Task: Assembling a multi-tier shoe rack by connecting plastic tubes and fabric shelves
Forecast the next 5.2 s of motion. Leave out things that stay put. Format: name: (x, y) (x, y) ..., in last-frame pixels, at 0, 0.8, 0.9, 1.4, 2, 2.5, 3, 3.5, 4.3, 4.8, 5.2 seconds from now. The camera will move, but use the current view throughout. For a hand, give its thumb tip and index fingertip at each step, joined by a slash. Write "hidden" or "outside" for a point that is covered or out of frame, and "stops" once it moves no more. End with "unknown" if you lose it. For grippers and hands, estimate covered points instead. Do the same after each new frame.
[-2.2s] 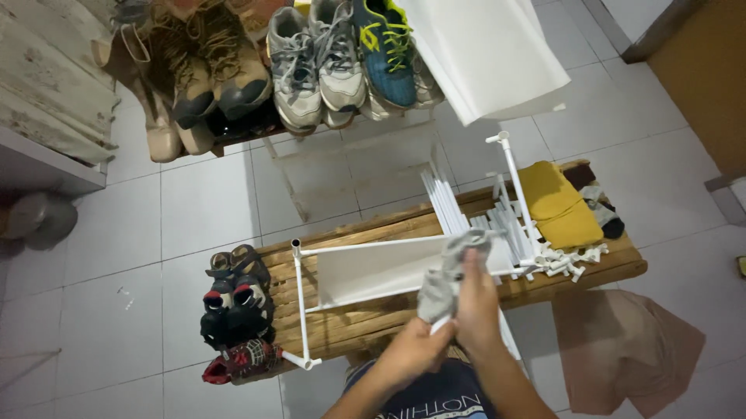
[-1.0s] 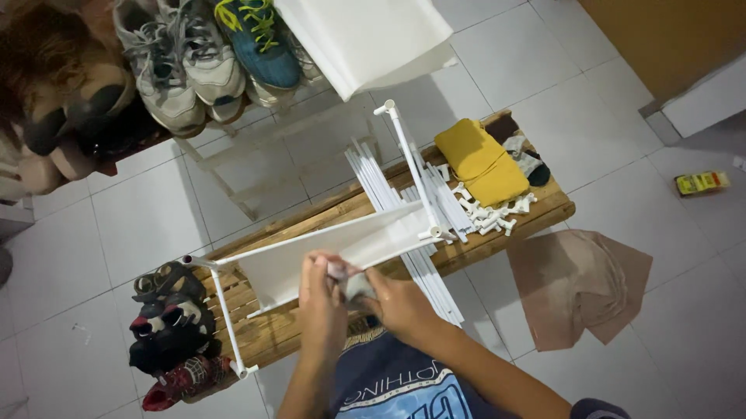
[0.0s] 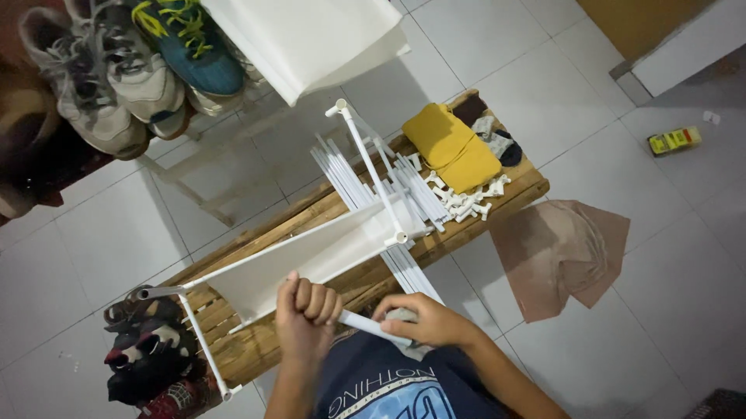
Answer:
grey sock used as a cloth: (407, 332) (478, 309) (494, 294) (461, 242) (458, 241) (471, 248) (390, 290) (236, 283) (234, 220) (185, 253) (199, 305)
short white plastic tube: (361, 324) (471, 273) (462, 240) (430, 203) (430, 200) (427, 196) hidden hidden hidden hidden hidden
short white plastic tube: (161, 292) (161, 292) (161, 292) (161, 292) (161, 292) (161, 292) (161, 292) (154, 292) (185, 286) (130, 312) (134, 306)
white rack frame with fabric shelf: (305, 262) (305, 262) (305, 262) (305, 262) (305, 262) (305, 262) (305, 262) (300, 267) (325, 261) (307, 269) (303, 263)
left hand: (296, 274)/(297, 315) (290, 311)/(304, 313) (275, 322)/(287, 326) (257, 365)/(267, 368) (264, 377)/(275, 380) (269, 375)/(278, 377) (246, 356)/(255, 355) (212, 297)/(195, 288) (246, 275)/(238, 266) (230, 282)/(214, 274) (176, 290)/(192, 277)
right hand: (384, 327)/(374, 323) (487, 296)/(480, 289) (481, 272)/(478, 266) (440, 217)/(443, 220) (442, 218)/(444, 217) (457, 234)/(459, 235) (388, 294)/(383, 302) (184, 259)/(211, 270) (227, 275)/(238, 273) (183, 301)/(205, 288) (175, 297)/(188, 295)

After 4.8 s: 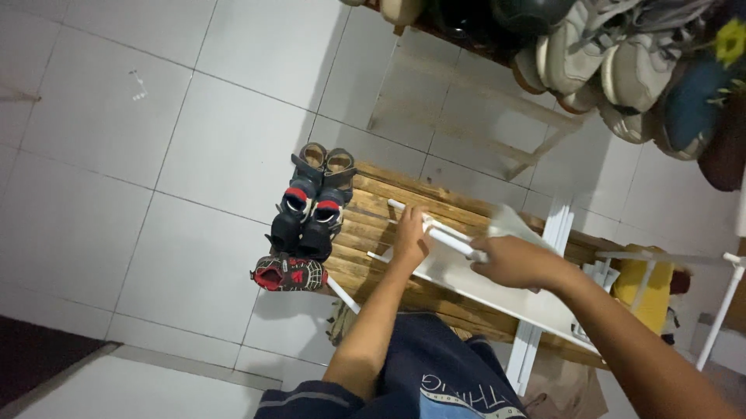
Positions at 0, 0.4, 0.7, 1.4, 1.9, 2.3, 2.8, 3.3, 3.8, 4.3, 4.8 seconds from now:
grey sock used as a cloth: (513, 227) (499, 288) (530, 312) (625, 342) (676, 402) (675, 369) (665, 382) (648, 373) (688, 414) (582, 345) outside
short white plastic tube: (459, 244) (515, 272) (521, 277) (623, 347) (671, 417) outside outside outside outside (686, 400) outside
left hand: (429, 231)/(425, 212) (483, 250)/(484, 243) (497, 248)/(501, 246) (610, 359)/(584, 340) (632, 367)/(633, 370) (633, 395)/(625, 392) (637, 406)/outside (609, 383)/(586, 402) outside (688, 382)/(681, 350) (643, 318)/(618, 363)
right hand: (476, 263)/(479, 258) (496, 266)/(479, 259) (531, 266)/(494, 275) (686, 358)/(631, 317) (686, 398)/(684, 394) (692, 375)/(694, 359) outside/(707, 360) (734, 369)/(664, 345) outside/(695, 397) (578, 356)/(589, 349) (580, 401)/(557, 407)

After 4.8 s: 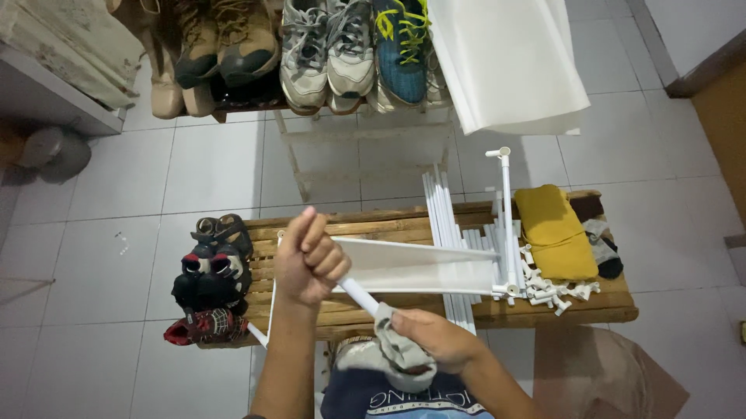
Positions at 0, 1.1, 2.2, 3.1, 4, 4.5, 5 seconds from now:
grey sock used as a cloth: (394, 349) (412, 349) (540, 379) (516, 328) hidden hidden (491, 325)
short white plastic tube: (357, 292) (367, 314) (532, 314) (513, 269) (532, 264) hidden hidden
white rack frame with fabric shelf: (390, 267) (390, 267) (390, 267) (390, 267) (376, 267) (359, 266) (371, 269)
left hand: (316, 212)/(305, 250) (290, 243)/(287, 285) (369, 272)/(376, 279) (365, 288)/(370, 293) (506, 293)/(496, 287) (509, 288)/(494, 286) (500, 295)/(500, 273)
right hand: (391, 321)/(380, 338) (410, 323)/(396, 325) (535, 340)/(526, 337) (511, 298)/(508, 298) (478, 297)/(479, 296) (476, 293)/(476, 295) (494, 312)/(508, 299)

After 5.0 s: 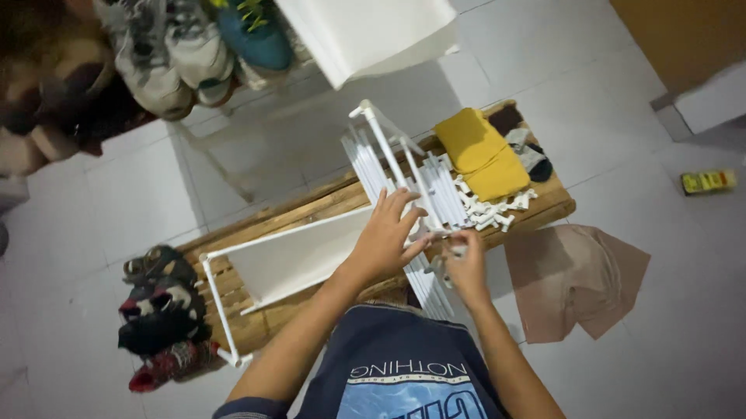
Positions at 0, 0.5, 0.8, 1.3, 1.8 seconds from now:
grey sock used as a cloth: (443, 265) (407, 296) (361, 300) (311, 310) (294, 313)
white rack frame with fabric shelf: (312, 254) (339, 248) (339, 248) (342, 244) (327, 252)
left hand: (429, 239)/(423, 218) (323, 308)/(324, 301) (274, 347)/(267, 340) (268, 367)/(250, 353) (262, 359)/(258, 343)
right hand: (442, 253)/(451, 236) (414, 266)/(410, 270) (362, 278)/(363, 278) (322, 294)/(323, 288) (241, 318)/(243, 313)

